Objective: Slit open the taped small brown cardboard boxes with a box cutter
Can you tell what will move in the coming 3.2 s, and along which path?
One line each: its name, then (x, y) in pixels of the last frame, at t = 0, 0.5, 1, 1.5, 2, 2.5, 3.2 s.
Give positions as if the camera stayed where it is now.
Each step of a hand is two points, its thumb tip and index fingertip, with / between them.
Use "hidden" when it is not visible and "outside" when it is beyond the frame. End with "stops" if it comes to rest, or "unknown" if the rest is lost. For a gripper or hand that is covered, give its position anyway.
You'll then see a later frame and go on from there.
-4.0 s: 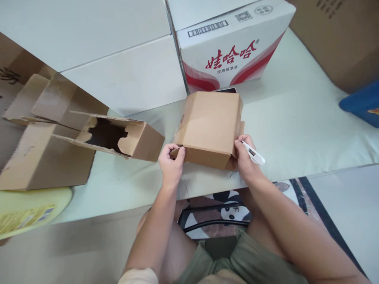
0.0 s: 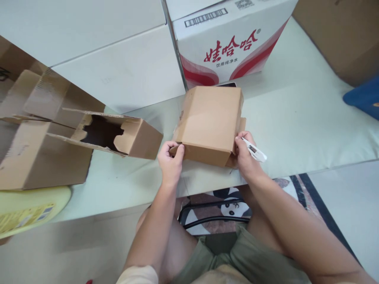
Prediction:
small brown cardboard box: (210, 124) (210, 122) (210, 123) (212, 121) (213, 122) (207, 122) (197, 133)
white box cutter: (253, 149) (254, 147) (261, 150) (250, 151) (272, 148) (256, 148) (259, 142)
left hand: (183, 145)/(176, 149) (185, 146)/(179, 150) (181, 144)/(176, 149) (179, 142)/(173, 148) (179, 141)/(172, 148) (171, 145)/(168, 151) (139, 151)/(140, 153)
right hand: (235, 138)/(237, 141) (240, 131)/(243, 136) (248, 132)/(247, 136) (240, 134)/(249, 136) (254, 131)/(258, 135) (242, 135)/(247, 134) (246, 129)/(255, 128)

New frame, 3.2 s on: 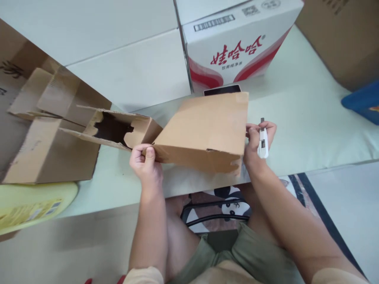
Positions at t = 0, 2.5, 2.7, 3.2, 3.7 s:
small brown cardboard box: (204, 132) (204, 140) (201, 137) (194, 136) (194, 136)
white box cutter: (263, 141) (260, 134) (259, 133) (261, 138) (247, 151)
right hand: (250, 129)/(259, 128) (252, 126)/(252, 123) (248, 124)/(251, 123) (242, 132)/(252, 128) (231, 148)/(237, 132)

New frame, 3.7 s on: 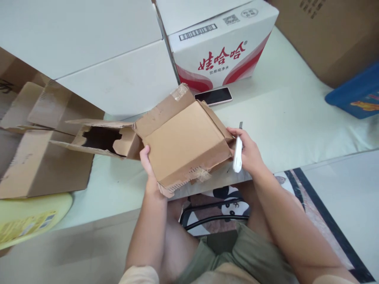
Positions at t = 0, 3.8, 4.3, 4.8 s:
small brown cardboard box: (185, 140) (289, 38) stops
small brown cardboard box: (46, 164) (46, 164) (46, 164) (56, 183)
white box cutter: (238, 151) (295, 82) (92, 218) outside
left hand: (148, 144)/(162, 139) (187, 151)/(182, 161) unknown
right hand: (222, 149)/(227, 134) (273, 85)/(270, 86) (103, 198)/(94, 202) outside/(24, 189)

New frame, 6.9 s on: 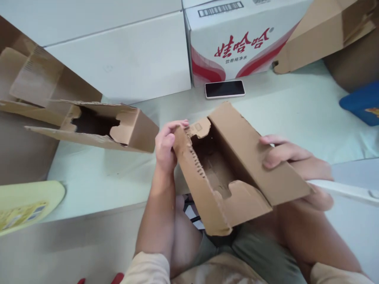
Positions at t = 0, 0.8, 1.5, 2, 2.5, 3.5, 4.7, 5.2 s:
small brown cardboard box: (234, 167) (214, 135) (208, 145) (204, 117) (211, 134) (242, 170) stops
white box cutter: (346, 190) (275, 168) (321, 168) (268, 154) (260, 158) (292, 145) (270, 165) (269, 168)
left hand: (172, 133)/(183, 130) (157, 135)/(161, 137) (169, 136)/(181, 133) (150, 129)/(163, 127) unknown
right hand: (297, 187)/(282, 192) (252, 140)/(245, 136) (278, 139)/(276, 142) (243, 141)/(244, 136) (235, 151)/(242, 139) (244, 134)/(252, 142) (242, 144)/(247, 143) (242, 147)/(250, 149)

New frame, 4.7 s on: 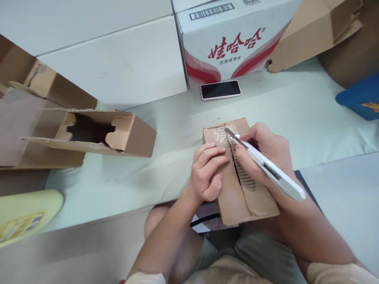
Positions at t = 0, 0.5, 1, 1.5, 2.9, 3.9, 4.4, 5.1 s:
small brown cardboard box: (240, 171) (240, 171) (240, 171) (241, 171) (241, 172) (240, 171) (241, 172) (235, 163)
white box cutter: (268, 166) (267, 169) (267, 167) (274, 175) (271, 174) (286, 179) (296, 176) (294, 142)
left hand: (222, 176)/(229, 162) (221, 176)/(229, 161) (221, 176)/(229, 162) (222, 176)/(230, 161) (221, 176)/(229, 162) (221, 175)/(229, 162) (221, 175)/(228, 162) (209, 165)/(219, 153)
right hand: (239, 146)/(244, 145) (239, 149)/(247, 151) (238, 148)/(245, 148) (241, 155)/(251, 157) (240, 154)/(247, 154) (245, 158)/(253, 161) (248, 158)/(258, 163) (268, 121)/(280, 123)

